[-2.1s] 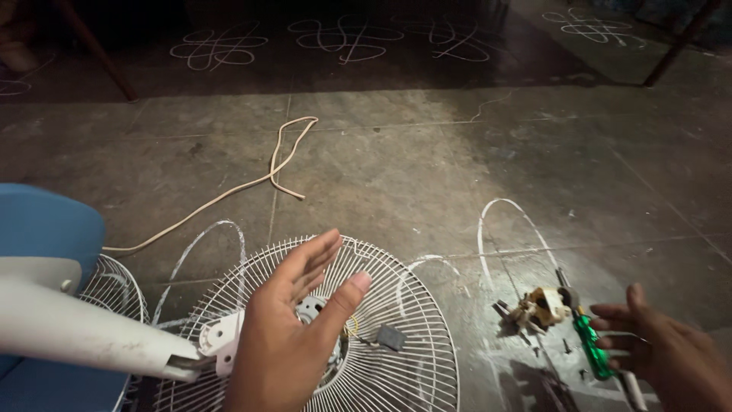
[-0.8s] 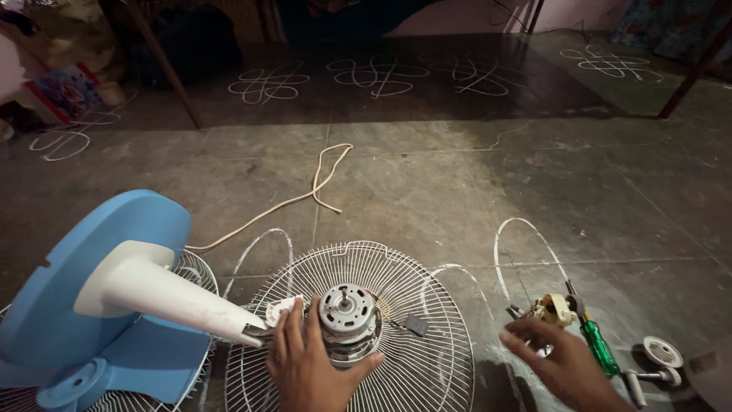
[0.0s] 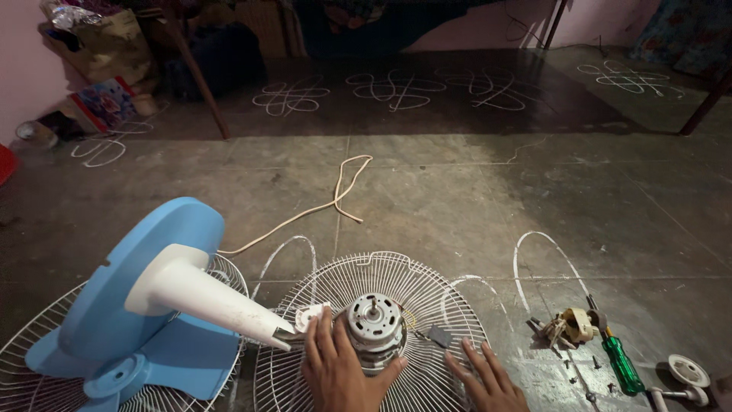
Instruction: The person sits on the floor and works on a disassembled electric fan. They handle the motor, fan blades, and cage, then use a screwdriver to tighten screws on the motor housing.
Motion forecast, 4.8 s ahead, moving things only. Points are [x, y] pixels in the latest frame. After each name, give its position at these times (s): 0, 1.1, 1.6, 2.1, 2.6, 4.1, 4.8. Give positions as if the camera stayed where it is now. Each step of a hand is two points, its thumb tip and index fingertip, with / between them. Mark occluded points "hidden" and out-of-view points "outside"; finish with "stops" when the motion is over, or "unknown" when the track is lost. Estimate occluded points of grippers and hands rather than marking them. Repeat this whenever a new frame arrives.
yellowish plastic gearbox housing: [575, 326] [575, 326] [575, 326] [575, 326] [590, 318] [581, 318] [588, 319]
left hand: [404, 364]/[336, 310] [443, 366]/[387, 316] [484, 393]/[443, 344] [547, 378]/[500, 330] [598, 339]/[572, 300] [575, 350]/[574, 309] [537, 338]/[530, 329]
right hand: [469, 383]/[446, 353] [545, 356]/[548, 323] [605, 334]/[607, 326] [606, 337]/[613, 318] [598, 342]/[609, 318] [596, 320]/[591, 309] [614, 321]/[609, 319]

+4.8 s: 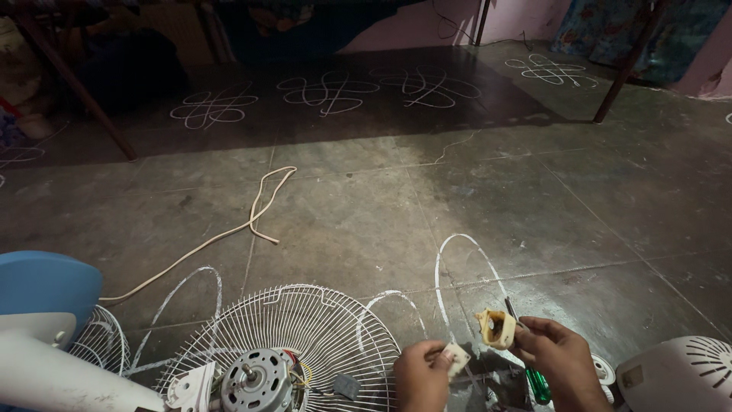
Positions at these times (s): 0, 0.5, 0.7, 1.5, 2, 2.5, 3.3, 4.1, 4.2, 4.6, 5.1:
yellowish plastic gearbox housing: [498, 330] [484, 332] [477, 339] [453, 364] [453, 371] [455, 373] [457, 373] [419, 387] [406, 392] [346, 406] outside
cream gearbox cover with gear shaft: [454, 359] [436, 345] [426, 347] [411, 362] [421, 375] [427, 375] [425, 368] hidden hidden hidden hidden
left hand: [449, 355]/[444, 345] [428, 344]/[444, 348] [418, 345]/[435, 349] [396, 358]/[400, 352] [407, 372]/[409, 363] [414, 389]/[405, 372] [426, 393]/[414, 362] outside/[394, 365] outside/[388, 370] outside/[333, 386] outside/[275, 395]
right hand: [521, 330]/[520, 325] [508, 330]/[505, 324] [497, 335]/[497, 328] [471, 360]/[462, 346] [465, 363]/[459, 349] [462, 365]/[459, 348] [466, 362]/[464, 347] [440, 369]/[437, 343] [428, 376]/[426, 346] [379, 407]/[392, 339] outside/[328, 379]

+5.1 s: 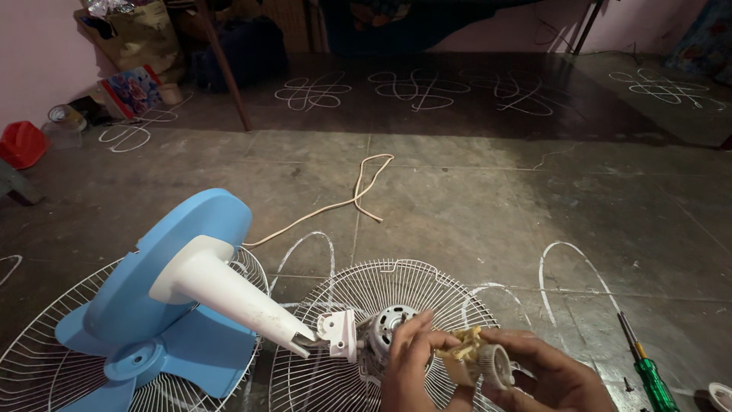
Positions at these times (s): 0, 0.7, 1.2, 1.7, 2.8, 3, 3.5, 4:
yellowish plastic gearbox housing: [475, 359] [447, 337] [429, 308] [395, 314] [472, 337] [493, 368] [491, 376] [477, 382]
cream gearbox cover with gear shaft: hidden hidden hidden hidden [544, 357] [544, 357] [542, 364] [530, 350]
left hand: [470, 381]/[451, 343] [442, 359]/[415, 311] [420, 360]/[377, 297] [404, 337]/[368, 286] [470, 363]/[446, 325] [494, 393]/[474, 351] [490, 396]/[473, 360] [472, 382]/[456, 359]
right hand: [497, 390]/[491, 342] [463, 363]/[469, 320] [442, 327]/[422, 282] [408, 312]/[367, 262] [563, 379]/[568, 354] [544, 371]/[559, 340] [535, 371]/[545, 355] [546, 354]/[537, 345]

